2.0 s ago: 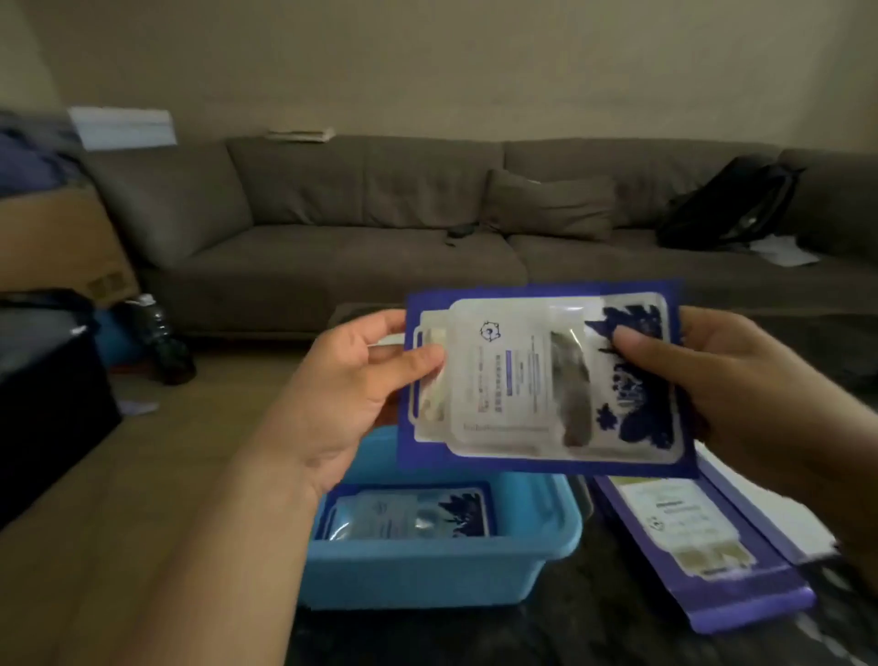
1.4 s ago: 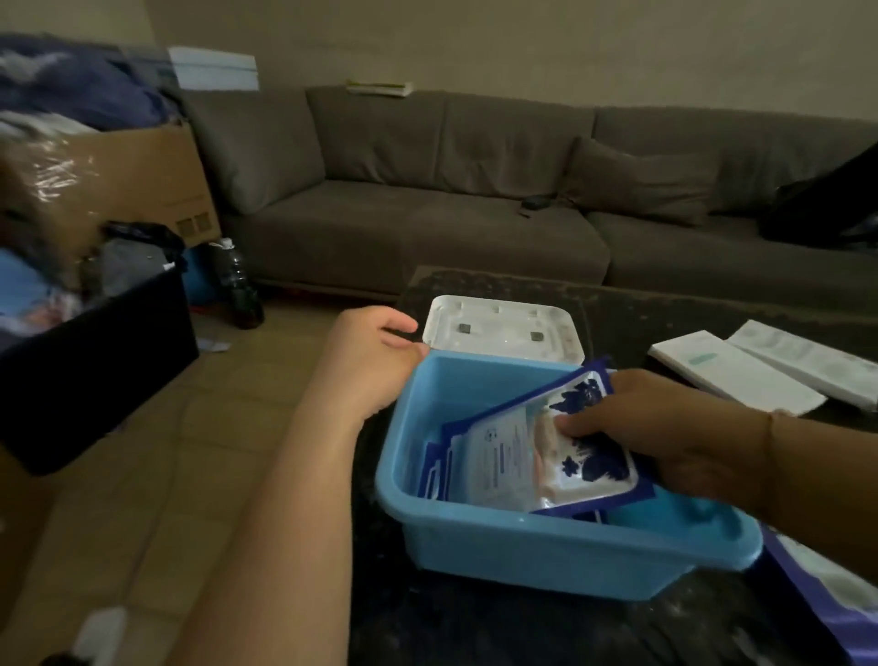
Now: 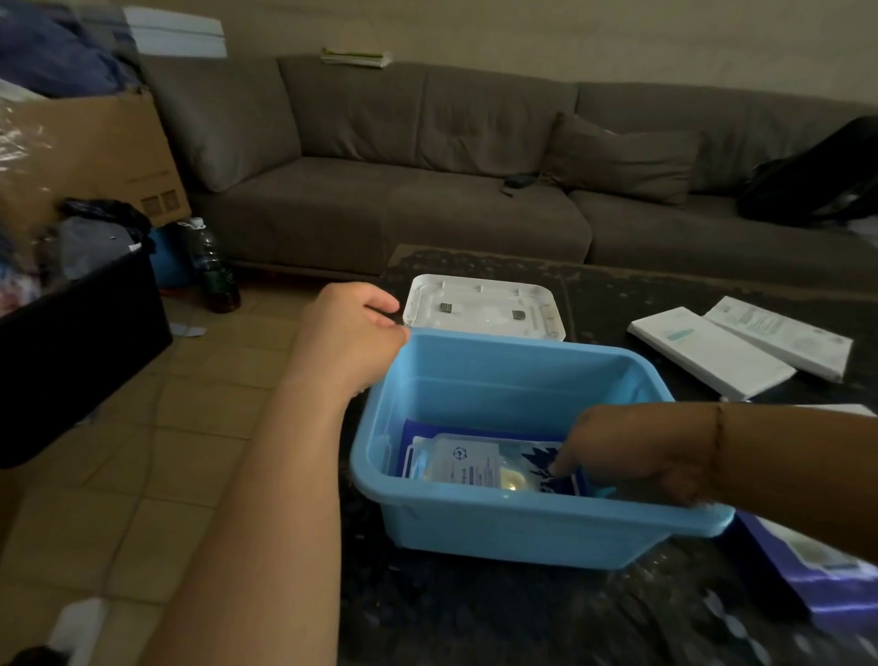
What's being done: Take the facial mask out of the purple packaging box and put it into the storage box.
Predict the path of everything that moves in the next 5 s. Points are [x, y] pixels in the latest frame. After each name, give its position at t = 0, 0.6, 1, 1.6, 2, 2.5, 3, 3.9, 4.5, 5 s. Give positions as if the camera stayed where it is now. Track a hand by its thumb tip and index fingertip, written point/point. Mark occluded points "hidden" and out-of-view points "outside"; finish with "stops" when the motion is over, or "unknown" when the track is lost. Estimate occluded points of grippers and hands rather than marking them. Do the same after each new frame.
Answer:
purple-edged facial mask sachet: [497, 467] [518, 466] [518, 466] [493, 464] stops
purple packaging box: [816, 556] [816, 556] [816, 556] [816, 556] [816, 556] [816, 556] [804, 494] [857, 490] [842, 477] [827, 517]
left hand: [406, 324]/[396, 299] outside [432, 310]/[407, 294] [397, 352]/[415, 314] [422, 294]/[414, 268] outside [804, 621]/[784, 556] [861, 512]/[803, 515] [824, 519]/[790, 522] unknown
right hand: [550, 475]/[542, 462] outside [572, 382]/[568, 385] [533, 459]/[545, 466] [579, 417]/[577, 431] outside outside [875, 564]/[841, 499] outside unknown

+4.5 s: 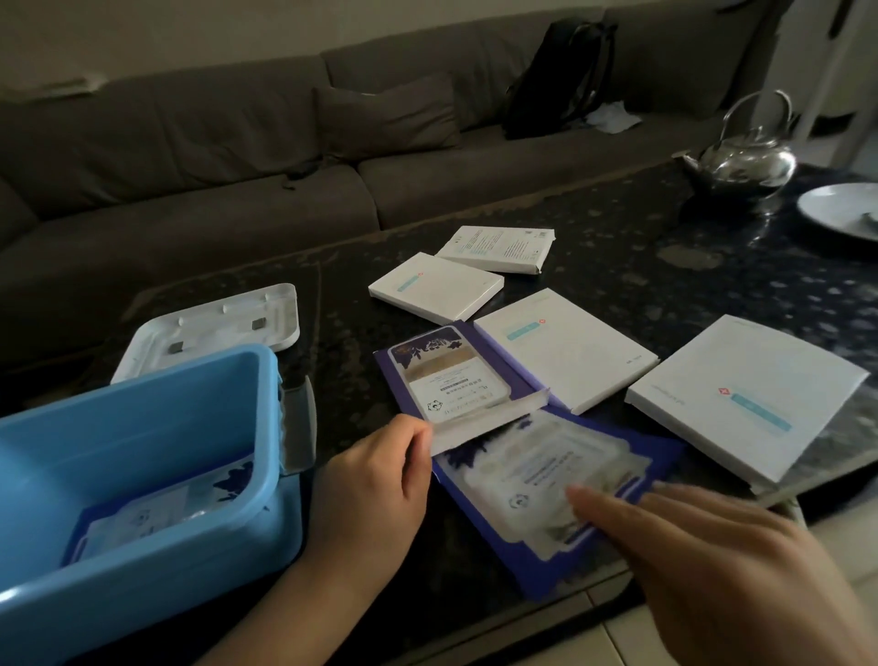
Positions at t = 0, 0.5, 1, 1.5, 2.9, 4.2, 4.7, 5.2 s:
purple-edged facial mask sachet: [551, 483] [459, 408] [281, 262] outside [113, 529] [148, 523] [161, 514] [161, 514]
purple packaging box: [457, 382] [451, 423] [451, 423] [451, 423] [451, 423] [451, 423] [451, 423] [458, 395]

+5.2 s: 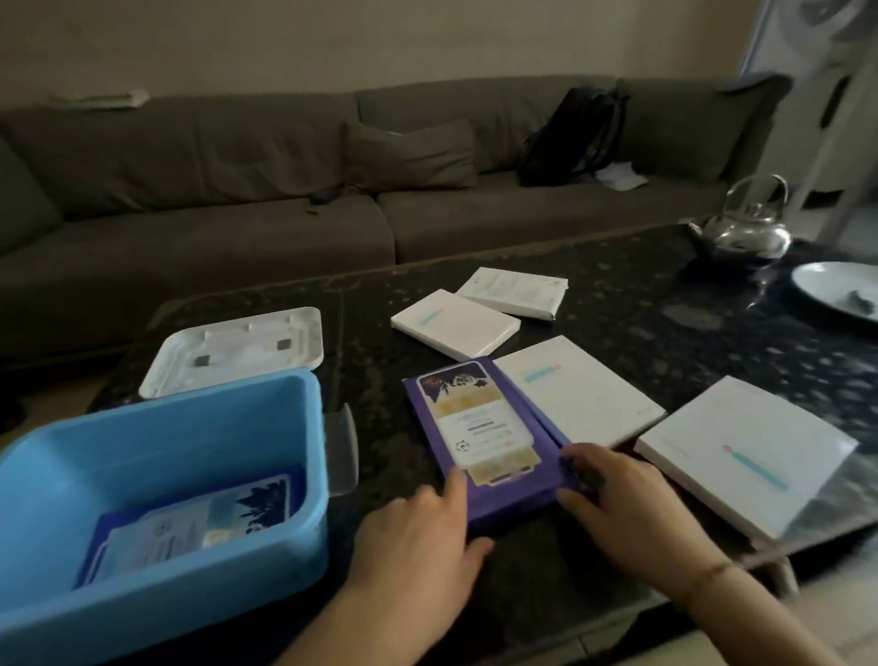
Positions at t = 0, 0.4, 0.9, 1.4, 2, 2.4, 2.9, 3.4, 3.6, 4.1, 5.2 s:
purple packaging box: [483, 433] [485, 426] [530, 466] [520, 470] [521, 476] [518, 470] [511, 471] [518, 477] [514, 477] [506, 485] [405, 380]
left hand: [514, 533]/[493, 467] [482, 498]/[488, 423] [461, 422]/[471, 362] [438, 427]/[479, 398] [454, 413]/[483, 397] [459, 402]/[487, 382] [480, 415]/[490, 396] [480, 407]/[491, 399] [477, 405]/[486, 400] [483, 413]/[487, 409] unknown
right hand: [551, 488]/[549, 444] [567, 471]/[549, 421] [621, 391]/[583, 369] [603, 406]/[565, 382] [584, 404]/[572, 391] [573, 388]/[562, 385] [569, 406]/[543, 387] [525, 348]/[513, 417] [511, 429]/[488, 397] [532, 445]/[508, 405] [435, 397]/[426, 376]

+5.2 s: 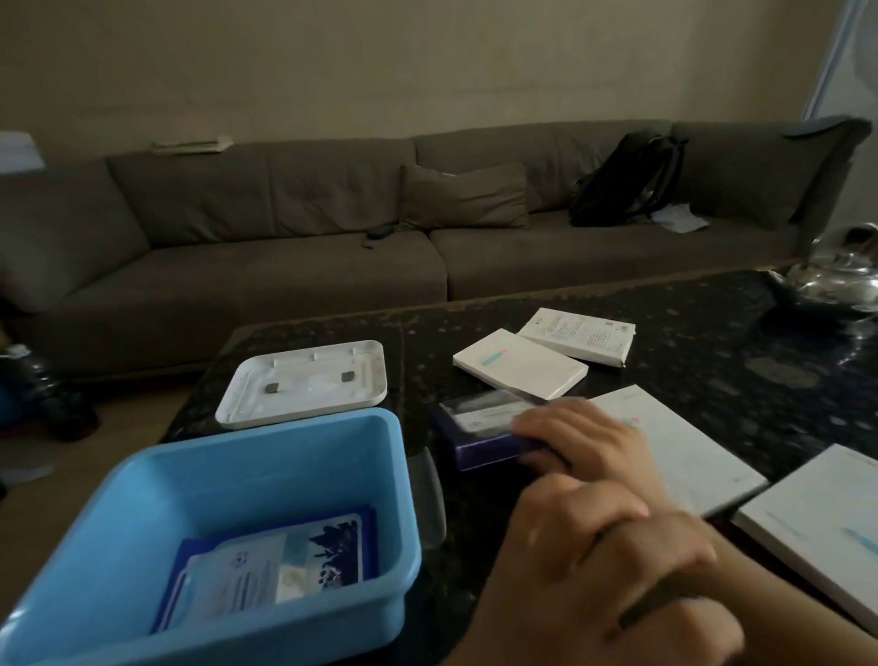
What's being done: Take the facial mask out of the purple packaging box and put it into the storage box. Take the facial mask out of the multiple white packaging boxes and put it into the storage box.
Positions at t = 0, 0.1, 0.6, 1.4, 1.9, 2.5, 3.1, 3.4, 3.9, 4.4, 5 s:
purple packaging box: [487, 426] [455, 414] [450, 420] stops
white packaging box: [823, 529] [823, 529] [823, 529] outside [852, 552] [771, 598] [731, 609] [749, 611] [751, 612] [764, 635] [775, 632]
right hand: [527, 449]/[515, 424] [483, 458]/[475, 437] [512, 462]/[499, 433] outside [829, 542]/[751, 511] [712, 459]/[705, 449] [602, 490]/[595, 460] [622, 470]/[605, 462] [617, 471]/[611, 473] [645, 466]/[660, 507] [652, 453]/[644, 490]

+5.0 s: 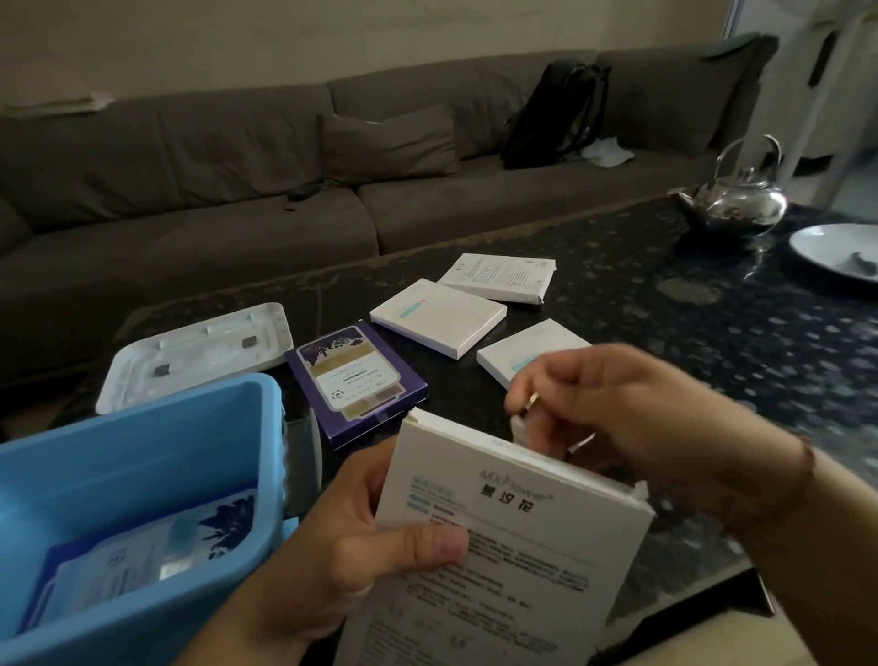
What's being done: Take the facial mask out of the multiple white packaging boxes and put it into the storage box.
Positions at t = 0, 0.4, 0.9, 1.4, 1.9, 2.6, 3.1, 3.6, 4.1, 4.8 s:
white packaging box: [494, 556] [490, 551] [491, 555] [498, 564] [480, 505] [469, 420] [468, 414] [471, 421] [461, 436] [450, 451]
left hand: [484, 526]/[488, 470] [483, 531]/[484, 459] [484, 530]/[487, 461] [489, 527]/[496, 465] [475, 470]/[467, 428] [405, 442]/[423, 445] [399, 425]/[448, 413] [390, 426]/[451, 406] [477, 501]/[507, 430] [492, 537]/[519, 475]
right hand: [522, 379]/[508, 417] [563, 482]/[565, 448] [559, 480]/[558, 456] [560, 470]/[552, 442] [565, 381]/[544, 353] [520, 340]/[526, 327] [530, 334]/[525, 330] [494, 463]/[502, 484] [596, 529]/[570, 467] [614, 559]/[590, 548]

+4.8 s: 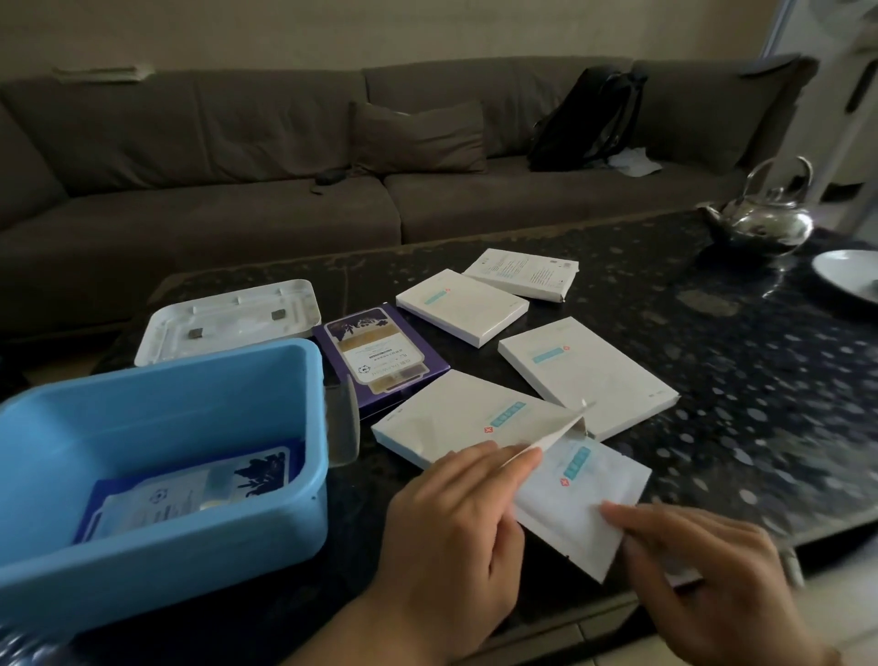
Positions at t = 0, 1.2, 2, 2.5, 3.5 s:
white packaging box: [473, 423] [446, 456] stops
white facial mask sachet: [576, 494] [640, 545] [108, 345] [149, 490] [139, 522]
left hand: [511, 500]/[539, 447] [624, 535]/[638, 501] outside [13, 363]/[12, 325] [22, 352]/[17, 319]
right hand: [621, 530]/[599, 520] [647, 430]/[610, 430] [159, 322]/[160, 312] [180, 458]/[167, 454] [164, 534]/[107, 496]

